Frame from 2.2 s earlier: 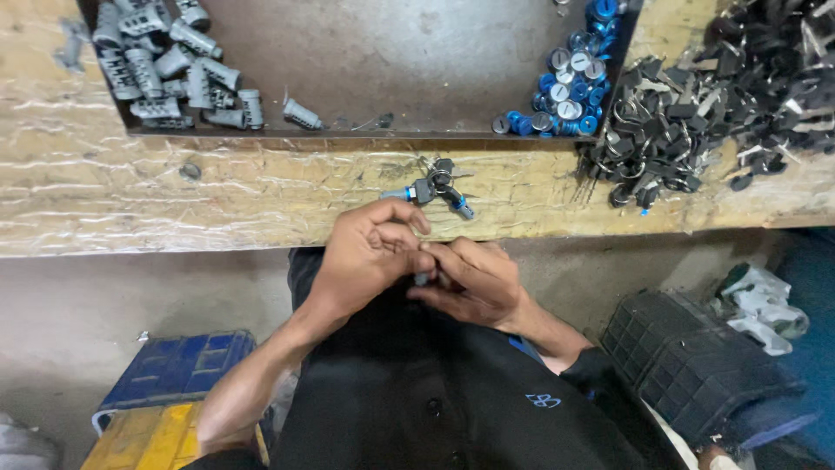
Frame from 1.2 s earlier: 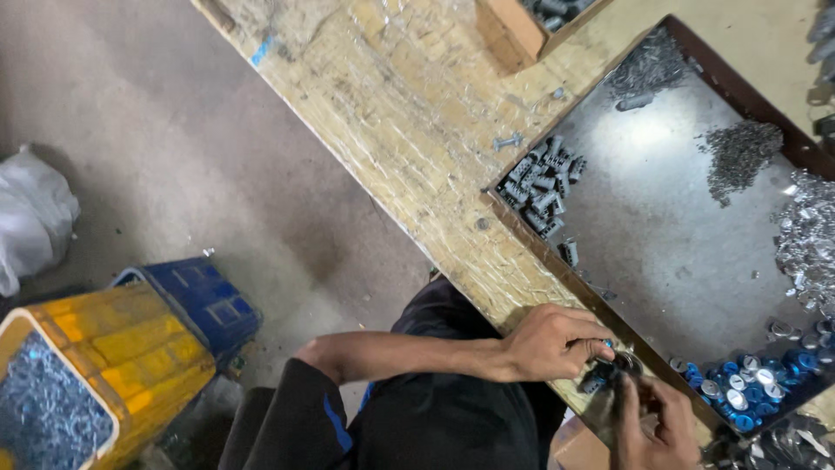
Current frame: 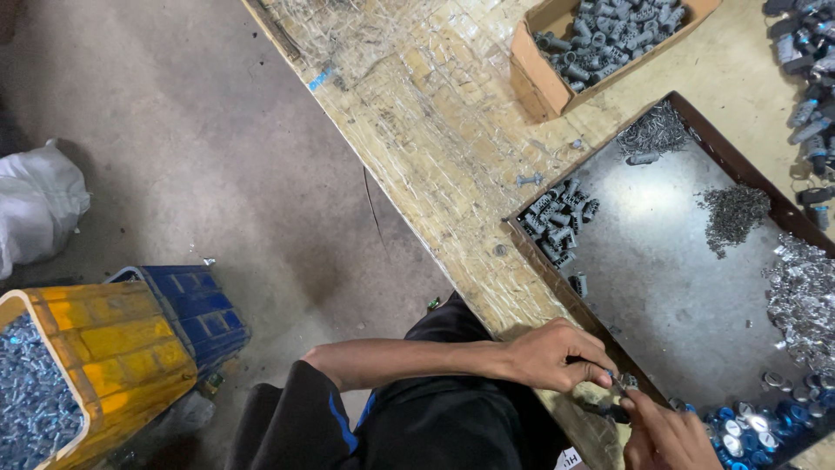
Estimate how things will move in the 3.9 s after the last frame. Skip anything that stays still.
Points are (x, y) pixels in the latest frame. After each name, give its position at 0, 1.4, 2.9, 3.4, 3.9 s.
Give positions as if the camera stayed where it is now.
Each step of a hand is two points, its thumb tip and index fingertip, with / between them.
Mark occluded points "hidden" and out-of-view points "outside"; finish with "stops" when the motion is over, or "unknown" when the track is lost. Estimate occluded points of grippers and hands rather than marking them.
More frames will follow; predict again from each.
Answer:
key ring with black keys and lock cylinders: (616, 402) (601, 393) (590, 381) stops
left hand: (604, 382)/(615, 376) (599, 380)/(604, 376) (604, 362)/(609, 354) (615, 374)/(620, 359) (591, 371)/(599, 365)
right hand: (635, 418)/(630, 389) (625, 384)/(624, 366) (788, 355)/(794, 352) (691, 368)/(697, 365) (605, 373)/(609, 363)

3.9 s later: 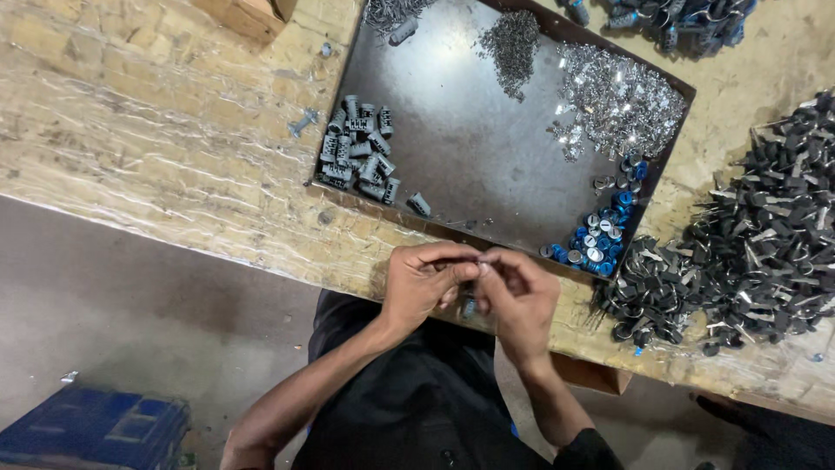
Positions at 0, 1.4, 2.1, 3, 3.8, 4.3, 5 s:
small metal lock shutter piece: (479, 262) (408, 248) (464, 261) (452, 253) (423, 240) (427, 241) (425, 249)
left hand: (473, 269)/(477, 258) (406, 241)/(414, 248) (456, 260)/(454, 266) (442, 262)/(438, 261) (422, 244)/(418, 242) (425, 246)/(421, 244) (418, 245)/(428, 250)
right hand: (483, 266)/(482, 254) (480, 134)/(485, 135) (478, 260)/(468, 260) (453, 256)/(455, 250) (448, 79)/(439, 62) (458, 77)/(440, 71) (430, 254)/(441, 246)

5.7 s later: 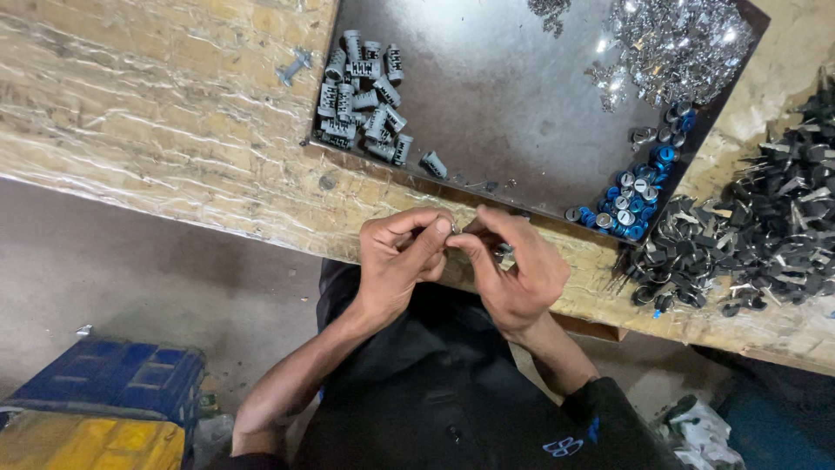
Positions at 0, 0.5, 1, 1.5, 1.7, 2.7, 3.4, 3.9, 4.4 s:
grey lock cylinder: hidden hidden hidden (483, 232) (499, 240) (485, 248) (451, 249) (443, 226) (447, 222)
small metal lock shutter piece: (454, 228) (434, 213) (431, 203) (470, 225) hidden hidden hidden hidden hidden
left hand: (441, 226)/(455, 224) (425, 215)/(432, 214) (425, 206)/(428, 212) (457, 228)/(471, 235) (479, 233)/(485, 244) (477, 243)/(475, 238) (447, 243)/(453, 234) (442, 224)/(442, 217) (441, 220)/(443, 215)
right hand: (455, 233)/(475, 223) (479, 137)/(471, 141) outside (482, 234)/(493, 217) (496, 250)/(508, 227) (478, 255)/(502, 251) (584, 205)/(592, 201) (571, 167)/(587, 148) (574, 174)/(593, 161)

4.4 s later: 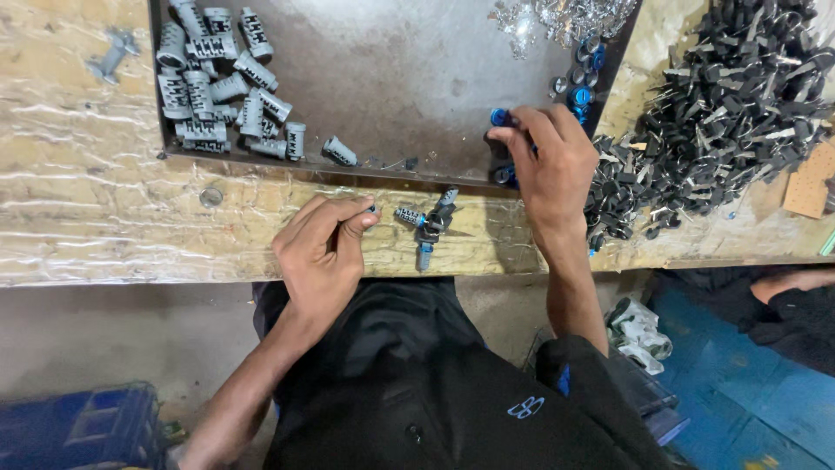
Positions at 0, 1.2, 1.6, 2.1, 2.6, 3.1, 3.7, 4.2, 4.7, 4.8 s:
key ring with black keys and lock cylinders: (429, 227) (429, 227) (429, 227) (440, 245) (483, 227) (486, 223) (449, 267) (435, 288) (454, 255) (459, 271)
grey lock cylinder: (370, 210) hidden (370, 265) (358, 239) (374, 231) (374, 230) (403, 256) (403, 283) (435, 271) (440, 281)
blue lock cap: (500, 117) hidden (371, 261) (359, 236) (375, 227) (375, 226) (404, 249) (406, 282) (442, 271) (451, 281)
left hand: (363, 210)/(364, 204) (420, 273)/(430, 272) (369, 252)/(373, 243) (363, 229)/(362, 223) (384, 225)/(375, 216) (380, 225)/(377, 216) (408, 256)/(413, 247) (394, 284)/(414, 272) (441, 276)/(445, 259) (449, 292)/(452, 262)
right hand: (495, 132)/(512, 115) (412, 294)/(425, 279) (429, 245)/(468, 201) (443, 252)/(445, 221) (486, 246)/(508, 213) (472, 226)/(503, 207) (463, 253)/(451, 244) (440, 280)/(439, 278) (462, 289)/(463, 268) (472, 309)/(472, 288)

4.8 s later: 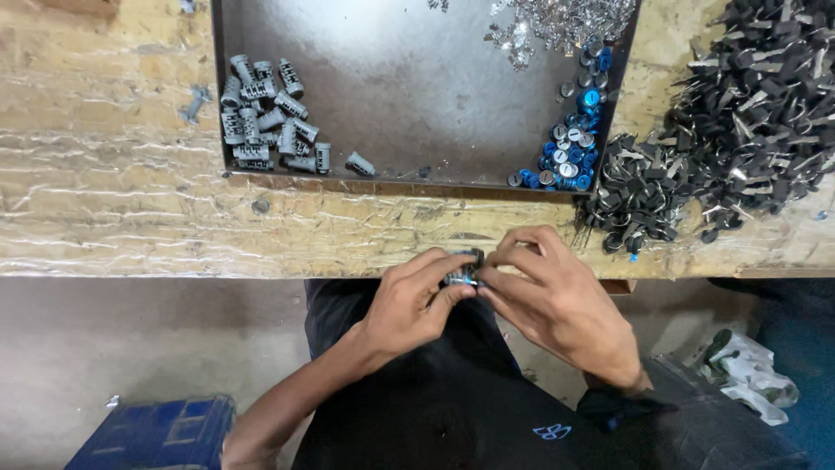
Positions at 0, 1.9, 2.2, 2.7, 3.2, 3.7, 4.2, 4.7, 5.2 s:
bunch of black-headed keys on rings: hidden hidden (823, 205) (487, 267) (468, 239) (473, 233) (473, 233) (471, 228) (468, 222)
left hand: (468, 290)/(469, 260) (372, 216)/(372, 242) (420, 239)/(417, 227) (458, 300)/(453, 268) (420, 249)/(414, 219) (395, 228)/(392, 215) (377, 220)/(377, 214) (370, 217)/(369, 210) (360, 208)/(357, 205)

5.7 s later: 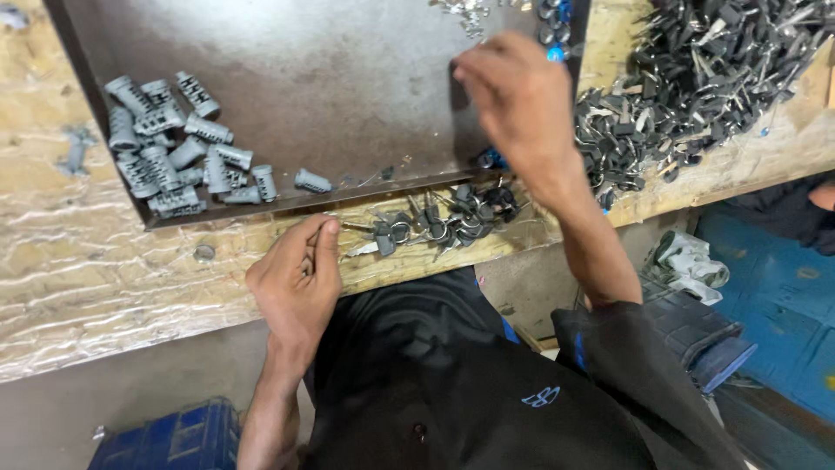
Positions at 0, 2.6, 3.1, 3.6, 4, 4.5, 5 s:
left hand: (331, 224)/(323, 217) (334, 227)/(331, 225) (338, 229)/(335, 228) (340, 230)/(344, 228) (407, 246)/(409, 246) (428, 253)/(425, 258) (404, 247)/(403, 250)

